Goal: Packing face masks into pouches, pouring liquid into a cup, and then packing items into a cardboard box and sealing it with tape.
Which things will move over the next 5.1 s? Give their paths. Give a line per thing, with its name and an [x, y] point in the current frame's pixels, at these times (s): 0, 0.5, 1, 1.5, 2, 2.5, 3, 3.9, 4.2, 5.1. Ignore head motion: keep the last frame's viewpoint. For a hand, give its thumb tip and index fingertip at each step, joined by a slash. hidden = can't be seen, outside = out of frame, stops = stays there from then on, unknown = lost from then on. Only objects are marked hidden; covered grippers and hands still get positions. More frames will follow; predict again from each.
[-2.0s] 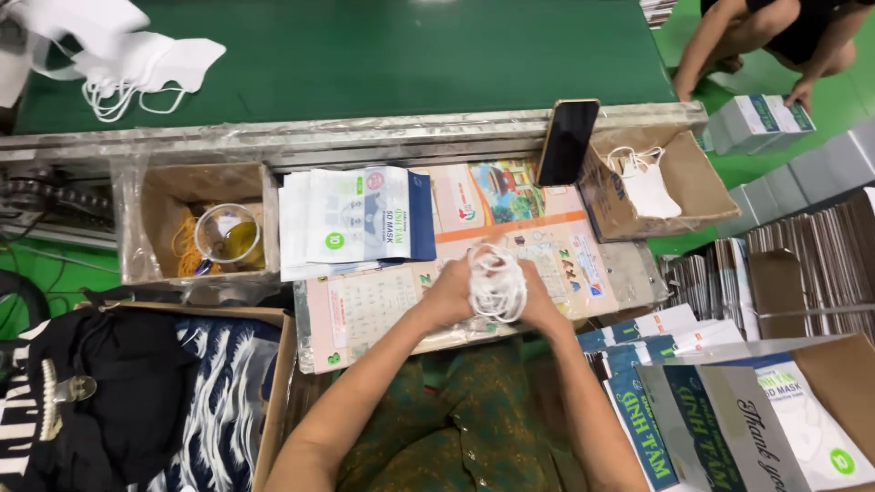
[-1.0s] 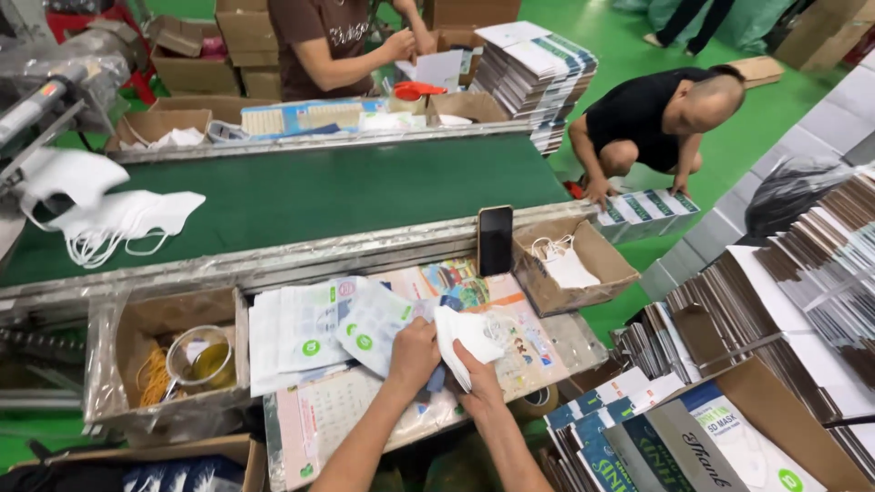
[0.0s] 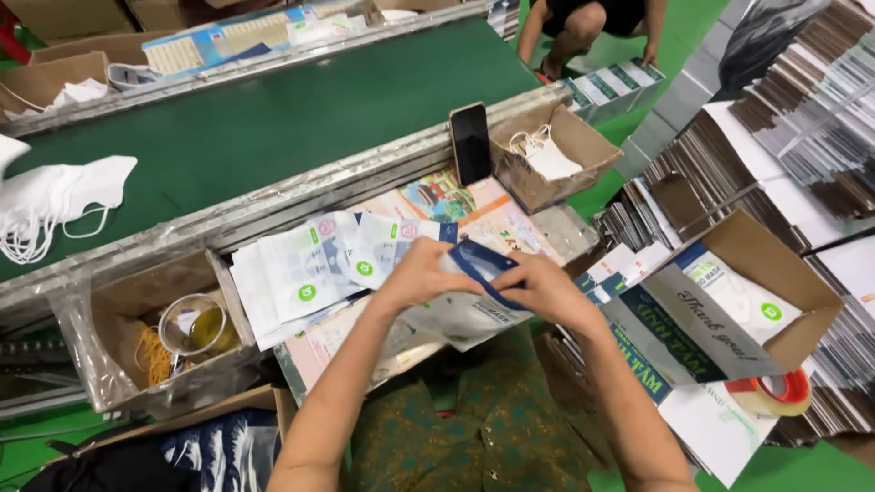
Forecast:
stack of white face masks: [62, 195] [62, 195] [62, 195] [62, 195] [184, 95] [408, 197] [485, 255] [417, 275] [428, 284] [478, 228]
white and blue mask pouch: [469, 294] [510, 305] [508, 220] [463, 219] stops
white and blue mask pouch: [396, 249] [396, 249] [406, 248] [319, 259] [321, 258] [321, 258] [321, 258] [321, 258] [321, 258] [312, 258]
left hand: [477, 286]/[478, 265] [520, 287]/[518, 281] [447, 251]/[427, 224] [331, 219]/[287, 211] [193, 158]/[176, 139] [420, 259]/[418, 234] [475, 297]/[474, 268] [432, 315]/[417, 289] [443, 325]/[405, 279] [355, 232]/[349, 234]
right hand: [501, 293]/[489, 278] [535, 292]/[540, 282] [515, 230]/[538, 192] [471, 211]/[469, 195] [466, 221]/[462, 208] [448, 253]/[461, 172] [507, 265]/[494, 236] [457, 292]/[501, 221] [443, 323]/[438, 282] [466, 277]/[467, 257]

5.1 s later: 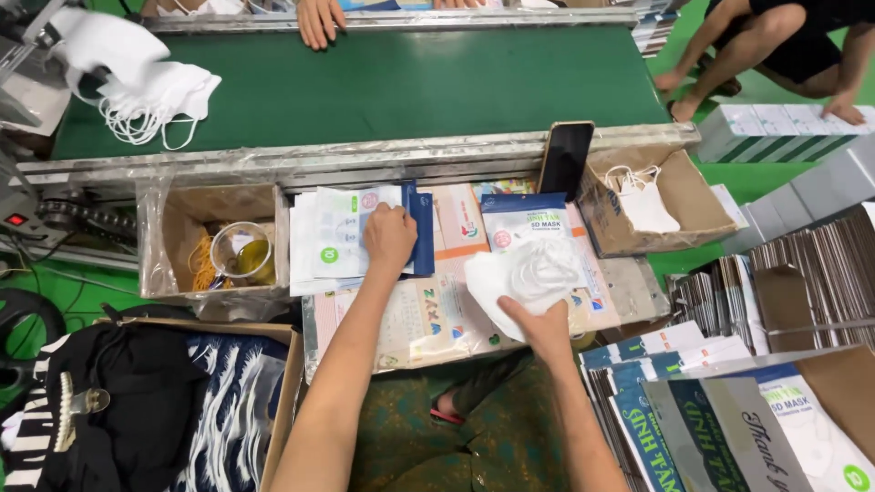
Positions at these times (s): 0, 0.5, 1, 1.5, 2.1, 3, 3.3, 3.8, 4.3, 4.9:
stack of white face masks: [522, 280] [482, 269] [534, 314] hidden hidden hidden hidden hidden hidden hidden
white and blue mask pouch: [362, 231] [437, 265] [507, 329] [534, 323] [539, 314] [558, 219] stops
printed cardboard box: [766, 430] [766, 430] [766, 430] [766, 430] [766, 430] [755, 422] [760, 402] [749, 393] [732, 384] [727, 393]
left hand: [409, 219]/[403, 219] [463, 262]/[448, 221] [522, 330]/[534, 266] [535, 304]/[538, 294] [543, 292]/[537, 290] [783, 382]/[765, 359] [746, 432]/[774, 388] [764, 407]/[831, 334] [760, 383]/[743, 286] [758, 352]/[752, 304]
right hand: [503, 304]/[512, 283] [484, 293]/[485, 264] [534, 339]/[534, 329] [565, 320]/[572, 289] [559, 299]/[576, 297] outside outside [767, 389]/[758, 380] [835, 411]/[874, 395] [755, 476]/[802, 490]

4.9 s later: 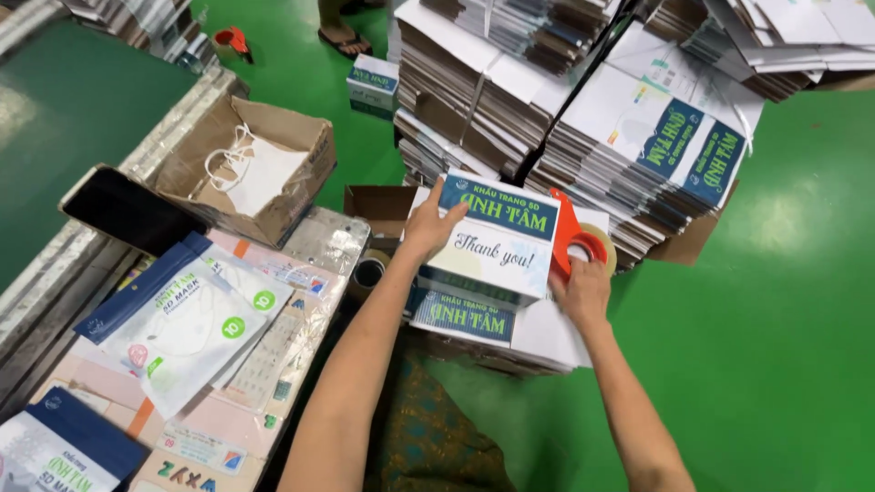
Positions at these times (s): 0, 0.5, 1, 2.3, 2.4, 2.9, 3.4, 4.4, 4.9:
printed cardboard box: [492, 242] [509, 273] [499, 280] [510, 279] [499, 282] [507, 274] [504, 261] [389, 122] [292, 4]
orange tape dispenser: [580, 243] [605, 249] [548, 266] [533, 270] [529, 275] [593, 342] [559, 388] [664, 349] [626, 285]
printed cardboard box: [509, 325] [509, 325] [509, 325] [509, 325] [509, 325] [509, 325] [509, 325] [518, 260] [558, 206]
left hand: [467, 209]/[438, 178] [507, 230]/[509, 216] [506, 175]/[502, 211] [478, 228]/[471, 223] [466, 225]/[466, 218] [479, 233]/[478, 218] [544, 313]/[536, 251] [487, 326]/[515, 259] [474, 236]/[485, 219]
right hand: [547, 277]/[570, 256] [651, 279]/[642, 261] [593, 288]/[579, 277] [575, 259]/[566, 256] [569, 260]/[560, 257] [628, 358]/[618, 344] [563, 403]/[578, 397] [664, 386]/[686, 363] [599, 316]/[628, 297]

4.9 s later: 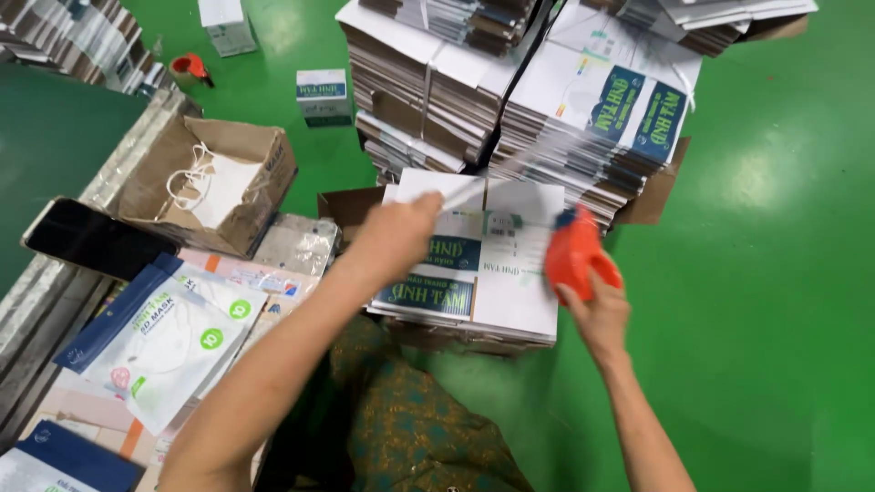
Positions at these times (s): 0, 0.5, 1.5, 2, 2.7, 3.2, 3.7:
orange tape dispenser: [578, 256] [504, 234] [513, 264] [513, 264] [513, 264] [513, 264] [516, 248]
printed cardboard box: [485, 184] [438, 207] [465, 195] [423, 211] [415, 211] [422, 209] [430, 213]
left hand: [423, 226]/[432, 208] [438, 215]/[432, 219] [382, 200]/[380, 132] [371, 215]/[362, 134] [417, 225]/[379, 188] [413, 183]/[355, 142] [388, 158]/[365, 133]
right hand: [561, 289]/[586, 267] [495, 232]/[518, 183] [547, 182]/[557, 153] [425, 189]/[434, 106] [430, 152]/[428, 105] [439, 196]/[438, 172] [495, 262]/[516, 240]

